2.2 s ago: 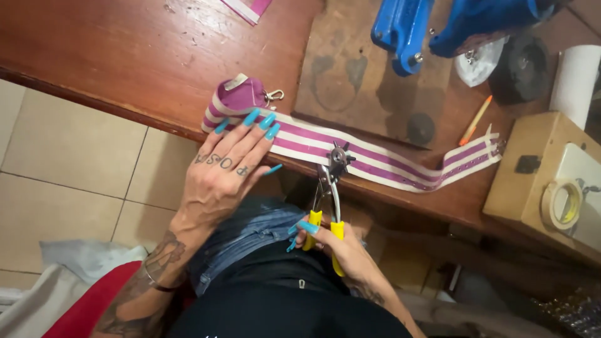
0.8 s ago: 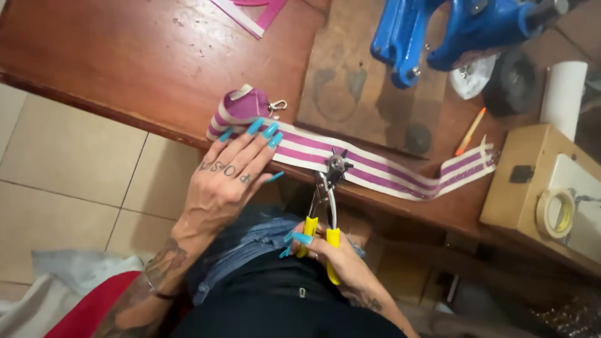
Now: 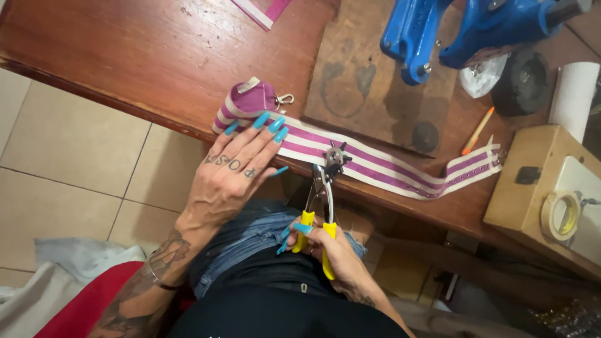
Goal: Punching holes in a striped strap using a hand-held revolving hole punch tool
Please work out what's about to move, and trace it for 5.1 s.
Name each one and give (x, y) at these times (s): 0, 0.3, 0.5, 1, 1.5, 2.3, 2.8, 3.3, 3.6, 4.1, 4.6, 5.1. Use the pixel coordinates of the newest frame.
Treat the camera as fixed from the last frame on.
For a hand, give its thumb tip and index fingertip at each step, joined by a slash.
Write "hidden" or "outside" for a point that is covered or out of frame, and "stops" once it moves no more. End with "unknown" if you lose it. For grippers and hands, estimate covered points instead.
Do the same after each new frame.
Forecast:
purple and white striped strap: (329, 151) (330, 151) (329, 150) (331, 152) (326, 155) (333, 146) (321, 141) (360, 157) (357, 158) (359, 155) (358, 155) (371, 160)
yellow-handled revolving hole punch: (322, 195) (321, 195) (321, 194) (322, 195) (321, 196) (339, 197) (321, 192) (351, 201) (362, 208) (489, 217) (422, 237) (528, 230)
left hand: (275, 166)/(281, 138) (276, 165)/(280, 139) (277, 165)/(281, 138) (275, 166)/(280, 139) (257, 160)/(256, 132) (249, 113)/(242, 69) (237, 138)/(248, 79) (289, 152)/(301, 115) (296, 150)/(298, 116) (311, 152)/(309, 115) (312, 158)/(317, 127) (319, 160)/(321, 134)
right hand: (305, 231)/(290, 228) (303, 232)/(291, 228) (303, 231)/(291, 229) (295, 228)/(295, 233) (295, 243)/(290, 231) (324, 242)/(309, 232) (309, 243)/(293, 232) (336, 247)/(318, 237) (347, 252)/(331, 239) (464, 248)/(444, 232) (408, 273)/(388, 257) (513, 260)/(481, 251)

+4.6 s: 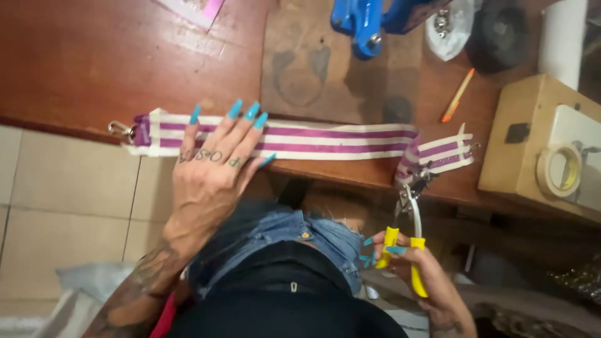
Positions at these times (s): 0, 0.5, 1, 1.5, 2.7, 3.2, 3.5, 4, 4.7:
purple and white striped strap: (319, 141) (334, 143) (342, 142) (337, 136) (328, 134) (327, 137) (325, 136) (325, 137) (329, 139)
yellow-handled revolving hole punch: (408, 214) (518, 189) (418, 215) (342, 188) (344, 183) (321, 184) stops
left hand: (263, 153)/(259, 120) (269, 154)/(264, 127) (272, 156)/(265, 133) (262, 153)/(258, 128) (253, 156)/(254, 131) (256, 159)/(264, 139) (255, 161)/(264, 139) (255, 160)/(263, 140) (264, 192)/(257, 172)
right hand: (396, 253)/(377, 240) (506, 223)/(473, 218) (426, 263)/(392, 250) (348, 237)/(321, 226) (350, 229)/(325, 221) (318, 235)/(301, 223) (319, 237)/(302, 227) (316, 230)/(303, 228) (315, 220)/(318, 237)

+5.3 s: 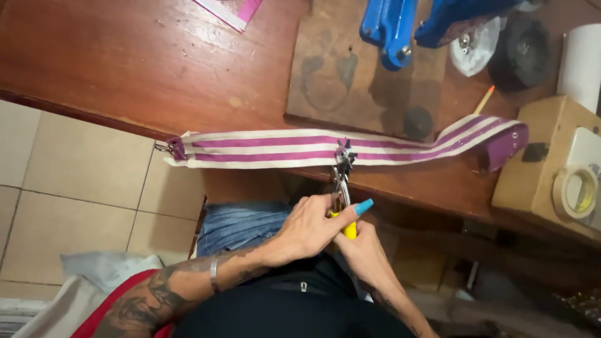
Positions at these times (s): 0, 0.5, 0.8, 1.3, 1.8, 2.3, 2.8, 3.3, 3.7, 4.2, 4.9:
purple and white striped strap: (362, 150) (370, 149) (380, 153) (405, 157) (395, 157) (398, 154) (394, 153) (393, 153) (393, 155) (388, 157) (382, 154)
yellow-handled revolving hole punch: (342, 192) (350, 195) (360, 202) (362, 201) (362, 205) (364, 203) (354, 197) (352, 197) (350, 199) (348, 203) (339, 199)
left hand: (362, 205)/(346, 222) (288, 203)/(277, 198) (241, 185)/(249, 164) (242, 146)/(230, 139) (240, 153)/(227, 150) (236, 148)/(227, 144) (234, 150)/(224, 144) (234, 151)/(224, 145) (234, 151)/(223, 146) (231, 152)/(221, 146) (225, 148)/(218, 143)
right hand: (329, 228)/(339, 241) (332, 236)/(331, 235) (341, 241)/(339, 235) (341, 236)/(340, 234) (340, 253)/(330, 243) (352, 253)/(335, 237) (340, 240)/(325, 234) (341, 241)/(325, 236) (329, 236)/(329, 240) (328, 250)/(318, 230) (325, 247)/(313, 234)

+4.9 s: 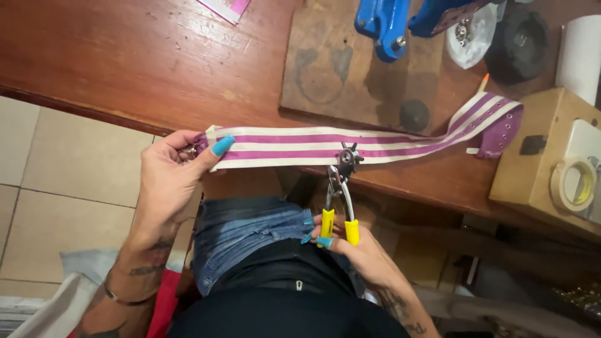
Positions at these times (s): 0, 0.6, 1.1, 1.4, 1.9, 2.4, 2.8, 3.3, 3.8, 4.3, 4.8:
yellow-handled revolving hole punch: (339, 194) (336, 193) (336, 193) (336, 195) (341, 198) (342, 200) (328, 197) (327, 195) (329, 196) (329, 198) (322, 195)
right hand: (325, 242)/(313, 230) (326, 232)/(310, 226) (329, 234)/(312, 229) (315, 233)/(317, 232) (321, 239)/(311, 233) (329, 242)/(314, 231) (322, 241)/(303, 227) (320, 235)/(305, 232) (312, 236)/(311, 237) (322, 243)/(307, 230) (318, 243)/(299, 225)

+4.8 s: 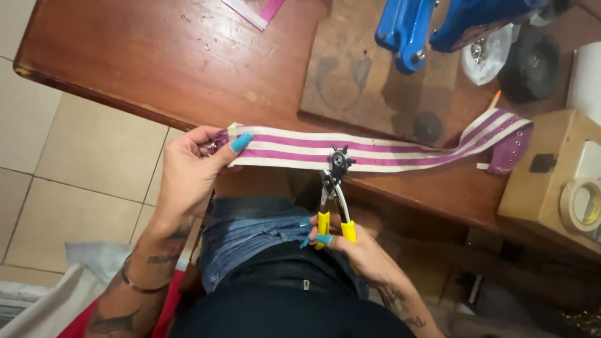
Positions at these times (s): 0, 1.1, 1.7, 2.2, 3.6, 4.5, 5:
purple and white striped strap: (394, 156) (405, 165) (406, 161) (407, 161) (404, 162) (406, 162) (401, 163)
yellow-handled revolving hole punch: (334, 196) (362, 198) (369, 199) (350, 198) (348, 199) (349, 201) (340, 196)
left hand: (244, 141)/(239, 134) (275, 138)/(270, 129) (279, 140)/(272, 132) (277, 141)/(273, 132) (276, 141)/(271, 133) stops
right hand: (329, 242)/(310, 224) (335, 228)/(335, 229) (350, 235)/(335, 219) (336, 232)/(323, 221) (337, 230)/(322, 231) (334, 232)/(318, 216) (326, 225)/(315, 231)

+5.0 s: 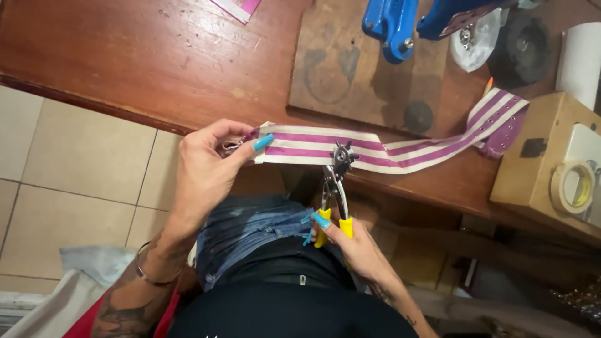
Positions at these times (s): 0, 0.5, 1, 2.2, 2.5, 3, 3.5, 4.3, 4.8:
right hand: (322, 222)/(311, 229) (323, 224)/(311, 226) (324, 226)/(310, 219) (312, 232)/(305, 212) (311, 226)/(301, 213) (312, 224)/(301, 217) (312, 225)/(301, 216) (309, 225)/(307, 225) (311, 230)/(310, 220)

